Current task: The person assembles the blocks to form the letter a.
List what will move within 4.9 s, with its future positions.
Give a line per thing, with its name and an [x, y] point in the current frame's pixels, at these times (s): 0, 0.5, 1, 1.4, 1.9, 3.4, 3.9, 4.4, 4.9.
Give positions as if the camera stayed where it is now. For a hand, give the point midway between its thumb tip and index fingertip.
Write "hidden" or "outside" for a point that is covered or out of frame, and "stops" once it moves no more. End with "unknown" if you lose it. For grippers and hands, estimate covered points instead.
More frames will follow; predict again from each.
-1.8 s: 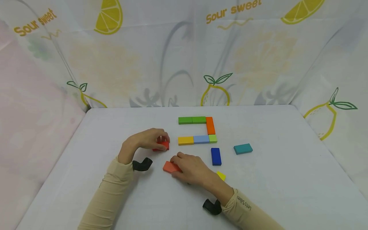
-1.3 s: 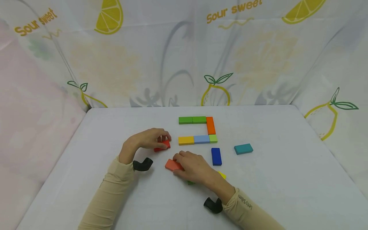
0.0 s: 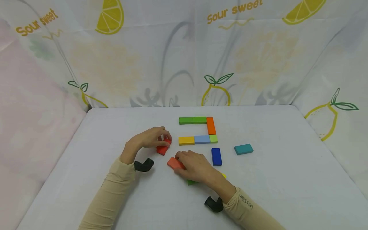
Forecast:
red rectangular block: [164, 147] [166, 148] [169, 148] [170, 147] [173, 147] [174, 147] stops
coral rectangular block: [175, 164] [176, 164] [177, 164] [177, 163] [177, 163] [180, 162] [180, 161] [181, 161] [184, 164]
left hand: [166, 144] [168, 144] [170, 143] [171, 143] [173, 142] [174, 142] [175, 141] [174, 141] [174, 137]
right hand: [172, 166] [173, 166] [174, 166] [175, 166] [175, 166] [177, 164] [178, 163] [179, 163] [183, 160]

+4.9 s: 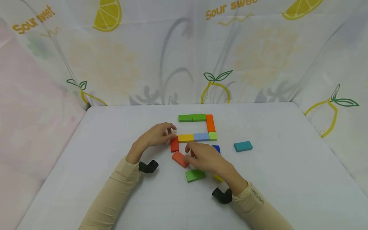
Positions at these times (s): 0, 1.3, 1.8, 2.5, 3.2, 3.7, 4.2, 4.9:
green rectangular block: [195, 175] [195, 175] [197, 174] [198, 171] [198, 169] stops
left hand: [173, 134] [195, 172] [196, 179] [197, 176] [196, 173] stops
right hand: [182, 158] [206, 155] [211, 155] [212, 156] [213, 156] [213, 157] [211, 157] [212, 152]

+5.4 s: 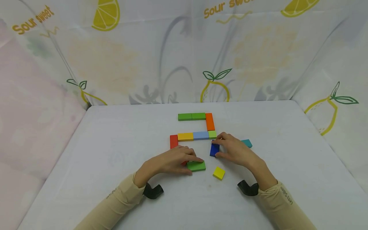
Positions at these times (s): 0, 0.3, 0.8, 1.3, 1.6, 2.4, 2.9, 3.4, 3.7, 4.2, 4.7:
right hand: [211, 150] [211, 150] [211, 149] [211, 149] [211, 148] [211, 148] [211, 147] [211, 148] [210, 150] [211, 160] [213, 168]

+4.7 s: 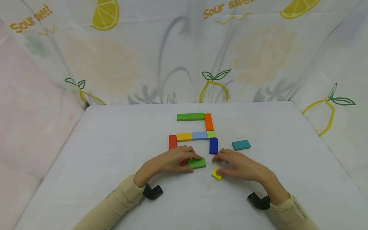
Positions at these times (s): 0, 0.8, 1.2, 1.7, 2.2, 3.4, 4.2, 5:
small yellow square block: [217, 174] [217, 173] [217, 173] [218, 171] [219, 167] [217, 162] [215, 161] [214, 160]
right hand: [212, 169] [213, 176] [214, 176] [214, 174] [216, 170] [216, 166] [214, 165] [212, 164]

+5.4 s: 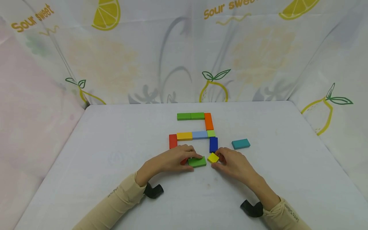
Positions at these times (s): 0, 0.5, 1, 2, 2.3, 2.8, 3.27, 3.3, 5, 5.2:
teal rectangular block: [241, 144] [241, 144] [241, 144] [241, 144] [241, 144] [241, 145] [241, 145] [241, 145] [232, 160] [230, 162]
right hand: [211, 163] [210, 162] [210, 162] [233, 147] [235, 147] [235, 147] [235, 146] [235, 146] [225, 162] [223, 163]

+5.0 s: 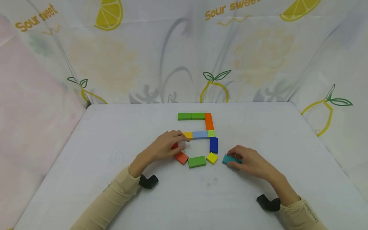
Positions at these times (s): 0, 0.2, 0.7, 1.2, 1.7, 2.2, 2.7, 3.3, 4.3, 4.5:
red rectangular block: [174, 146] [174, 146] [174, 142] [174, 142] [173, 137] [173, 137] [173, 137] [173, 137] [174, 142] [175, 144]
teal rectangular block: [232, 160] [230, 162] [228, 165] [224, 166] stops
right hand: [225, 162] [224, 163] [221, 165] [218, 165] [217, 164] [217, 164] [217, 164] [217, 163] stops

